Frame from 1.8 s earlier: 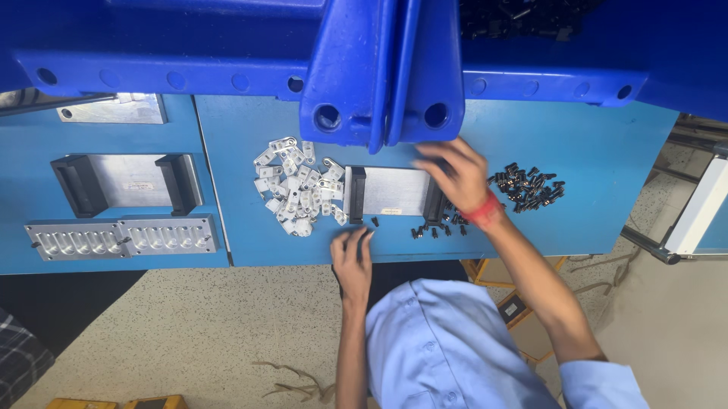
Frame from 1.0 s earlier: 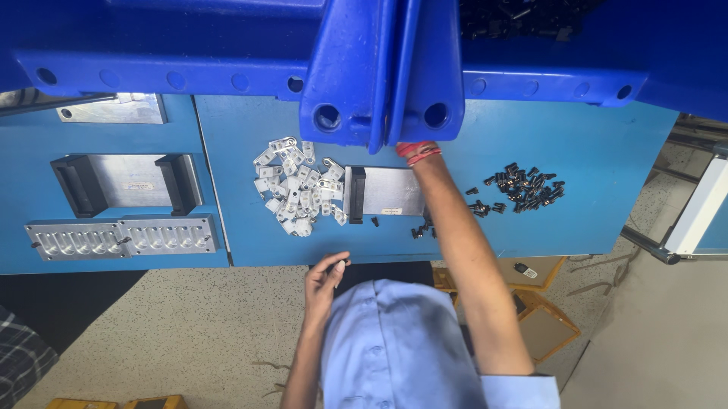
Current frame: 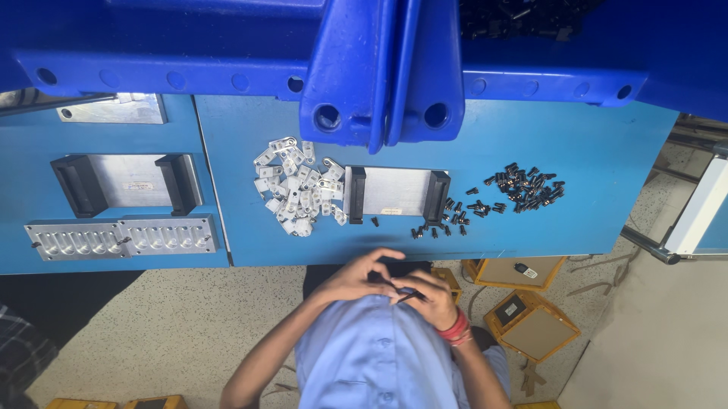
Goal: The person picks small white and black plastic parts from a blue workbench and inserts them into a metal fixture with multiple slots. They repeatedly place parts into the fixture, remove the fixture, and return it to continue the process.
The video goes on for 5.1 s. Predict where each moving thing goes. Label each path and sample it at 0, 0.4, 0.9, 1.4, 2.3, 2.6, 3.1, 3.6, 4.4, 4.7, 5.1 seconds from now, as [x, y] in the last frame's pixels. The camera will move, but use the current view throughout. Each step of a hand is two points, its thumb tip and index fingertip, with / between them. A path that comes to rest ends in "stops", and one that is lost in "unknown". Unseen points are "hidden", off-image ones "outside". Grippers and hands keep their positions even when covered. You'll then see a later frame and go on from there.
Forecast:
thin black hand tool: [407, 292] [482, 215] [480, 181] [478, 144] [406, 279] [478, 234] [466, 146] [411, 267] [493, 215] [467, 169] [430, 202]
left hand: [393, 294]/[401, 258] [382, 229]/[365, 229] [379, 240]/[371, 238] [380, 253]/[377, 244] [396, 278]/[394, 250] [399, 257]/[407, 248] [393, 262]/[396, 250] [398, 261]/[400, 252] [402, 255]/[409, 239] [388, 267]/[394, 256] [386, 269]/[390, 259]
right hand: [394, 298]/[394, 279] [462, 217]/[471, 197] [442, 113]/[444, 91] [451, 152]/[462, 129] [403, 277]/[394, 264] [455, 227]/[467, 215] [447, 146]/[452, 133] [412, 265]/[408, 251] [471, 209]/[486, 203] [446, 170]/[451, 158] [422, 221]/[414, 223]

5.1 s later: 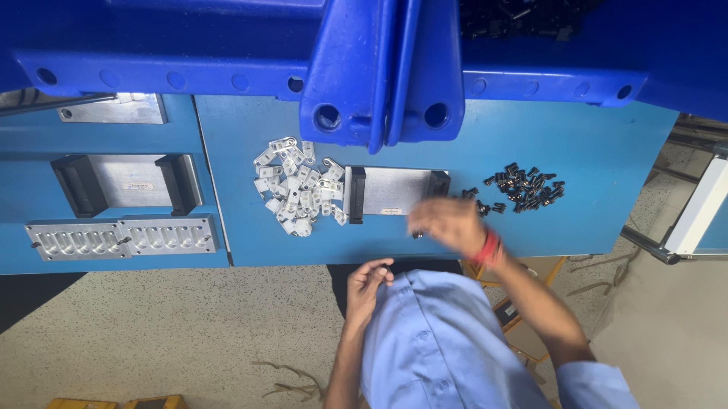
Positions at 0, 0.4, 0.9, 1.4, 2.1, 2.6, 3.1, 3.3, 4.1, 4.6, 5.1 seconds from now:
slotted metal fixture plate: [168, 235] [168, 235] [169, 236] [342, 255] [399, 204] stops
thin black hand tool: [430, 202] [394, 234] [351, 272] [398, 266] [462, 257] [423, 247] hidden hidden hidden hidden hidden
small white plastic housing: [340, 216] [340, 216] [340, 216] [340, 216] [340, 216] [339, 241] [345, 270] [348, 263] [357, 230] [354, 229] [374, 230]
small white plastic housing: hidden hidden hidden hidden hidden hidden [303, 229] [303, 229] [303, 229] [304, 229] [322, 233]
left hand: [386, 269]/[391, 259] [370, 279]/[369, 277] [225, 266]/[189, 216] [375, 293]/[372, 243] [412, 237]/[387, 205] [348, 247]/[336, 238] [350, 276]/[354, 258] [351, 268]/[357, 250] [367, 283]/[361, 248] [307, 248]/[303, 236] [336, 245]/[324, 232]
right hand: [423, 222]/[415, 224] [376, 287]/[374, 277] [352, 272]/[348, 270] [383, 264]/[390, 256] [446, 259]/[449, 250] [404, 244]/[403, 234] [362, 268]/[363, 262] [378, 295]/[375, 286] [376, 259]/[380, 247] [370, 241]/[357, 226] [373, 238]/[377, 220]

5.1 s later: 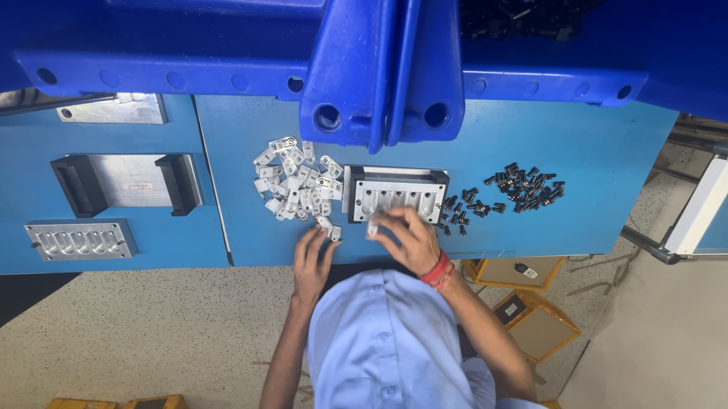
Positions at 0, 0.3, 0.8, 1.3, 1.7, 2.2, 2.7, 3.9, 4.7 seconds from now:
thin black hand tool: hidden hidden hidden [391, 266] [395, 295] hidden hidden hidden [381, 295]
small white plastic housing: [373, 228] [370, 201] stops
small white plastic housing: [322, 232] [324, 234] [330, 250] [373, 268] [357, 262] [351, 252] [384, 200] stops
small white plastic housing: [336, 233] [336, 233] [336, 233] [336, 233] [336, 233] [336, 233] [335, 233] [361, 269] [356, 269]
left hand: [335, 243]/[324, 230] [328, 245]/[317, 233] [329, 255]/[324, 250] [366, 275]/[376, 259] [365, 266]/[367, 249] [370, 280]/[361, 240] [342, 251]/[333, 234] [362, 274]/[370, 256] [360, 279]/[367, 261]
right hand: [373, 237]/[376, 218] [373, 213]/[374, 188] [411, 239]/[414, 228] [368, 274]/[383, 263] [392, 309]/[385, 299] [379, 278]/[376, 259] [382, 213]/[390, 190] [387, 262]/[384, 257] [373, 304]/[372, 292]

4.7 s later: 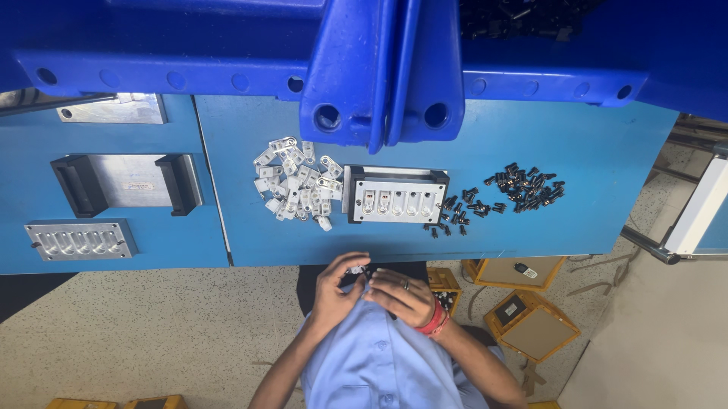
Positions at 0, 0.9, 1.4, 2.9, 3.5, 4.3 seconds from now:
small white plastic housing: [356, 269] [399, 201] stops
small white plastic housing: [324, 223] [337, 236] [383, 207] [364, 274] [403, 253] [414, 202]
left hand: [360, 279]/[367, 262] [337, 245]/[328, 236] [402, 219]/[399, 194] [370, 283]/[375, 263] [358, 262]/[345, 238] [362, 259]/[358, 244]
right hand: [373, 304]/[372, 292] [422, 223]/[429, 207] [424, 230]/[437, 226] [384, 313]/[381, 305] [395, 259]/[407, 241] [430, 242]/[433, 233]

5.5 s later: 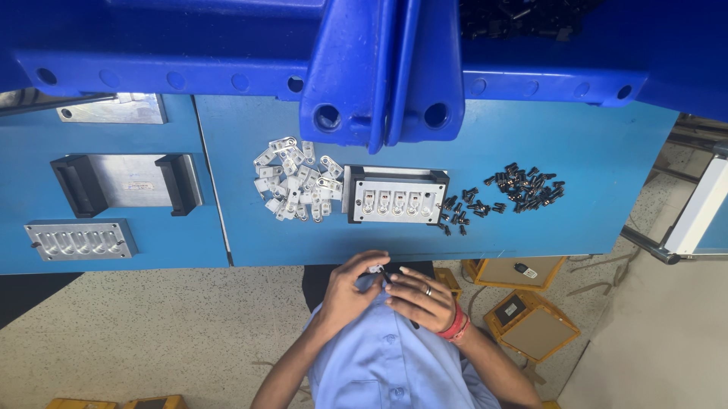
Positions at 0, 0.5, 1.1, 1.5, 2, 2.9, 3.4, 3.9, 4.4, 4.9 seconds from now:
slotted metal fixture plate: [398, 202] [398, 202] [399, 201] [384, 218] [134, 209] [112, 192] stops
slotted metal fixture plate: [80, 240] [80, 240] [80, 240] [80, 240] [80, 240] [207, 259] [397, 202] stops
thin black hand tool: [399, 299] [422, 259] [449, 213] [439, 226] [380, 260] [413, 262] [464, 257] [445, 243] [393, 277] [410, 279]
small white plastic housing: [369, 201] [369, 201] [369, 201] [352, 217] [96, 208] [75, 191] stops
small white plastic housing: [384, 201] [384, 201] [385, 201] [369, 217] [116, 208] [93, 191] stops
small white plastic housing: [399, 201] [399, 201] [400, 201] [386, 218] [135, 208] [111, 191] stops
small white plastic housing: [414, 202] [414, 202] [414, 203] [402, 219] [154, 208] [131, 191] stops
small white plastic housing: [374, 268] [423, 242] [430, 204] [419, 218] [174, 208] [149, 191] stops
left hand: [378, 278]/[385, 257] [377, 267]/[376, 231] [394, 216]/[396, 207] [378, 232]/[378, 217] [134, 217]/[133, 200] [249, 283]/[197, 233] [446, 228]/[434, 171] [334, 199]/[327, 183] [362, 276]/[370, 261] [373, 265]/[380, 247]
right hand: [395, 307]/[392, 298] [414, 252]/[426, 232] [424, 219]/[436, 197] [406, 234]/[424, 208] [357, 260]/[372, 226] [399, 257]/[403, 244] [452, 249]/[453, 239] [429, 236]/[437, 229] [365, 280]/[382, 267] [388, 282]/[396, 267]

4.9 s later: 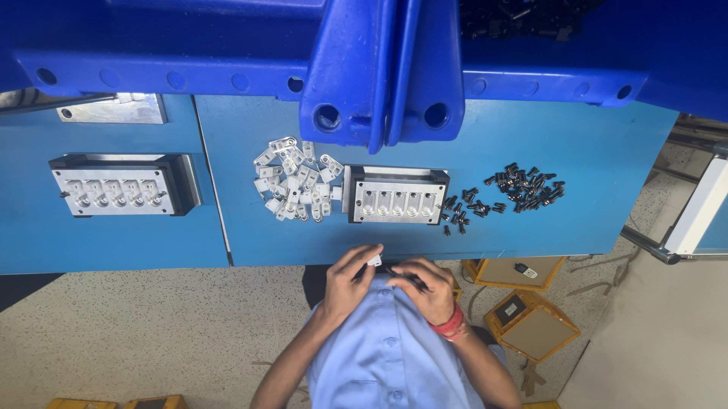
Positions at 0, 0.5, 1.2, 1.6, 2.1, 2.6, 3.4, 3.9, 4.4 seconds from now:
thin black hand tool: [412, 279] [418, 266] [437, 238] [448, 221] [465, 247] [391, 282] [391, 297] [379, 303] [393, 297]
small white plastic housing: [374, 260] [378, 267] [388, 276] [432, 208] stops
small white plastic housing: hidden hidden hidden hidden [315, 228] [370, 272] [365, 267] [353, 264] [357, 262]
left hand: [375, 265]/[382, 247] [381, 270]/[384, 254] [384, 313]/[384, 261] [301, 221]/[282, 211] [318, 231]/[316, 222] [365, 273]/[372, 256] [370, 273]/[374, 253] [354, 270]/[363, 254] [362, 271]/[366, 247]
right hand: [390, 282]/[397, 267] [414, 274]/[411, 265] [381, 286]/[389, 264] [425, 218]/[437, 199] [450, 241]/[459, 228] [375, 285]/[383, 270] [392, 306]/[386, 295] [375, 311]/[371, 299] [381, 299]/[377, 291]

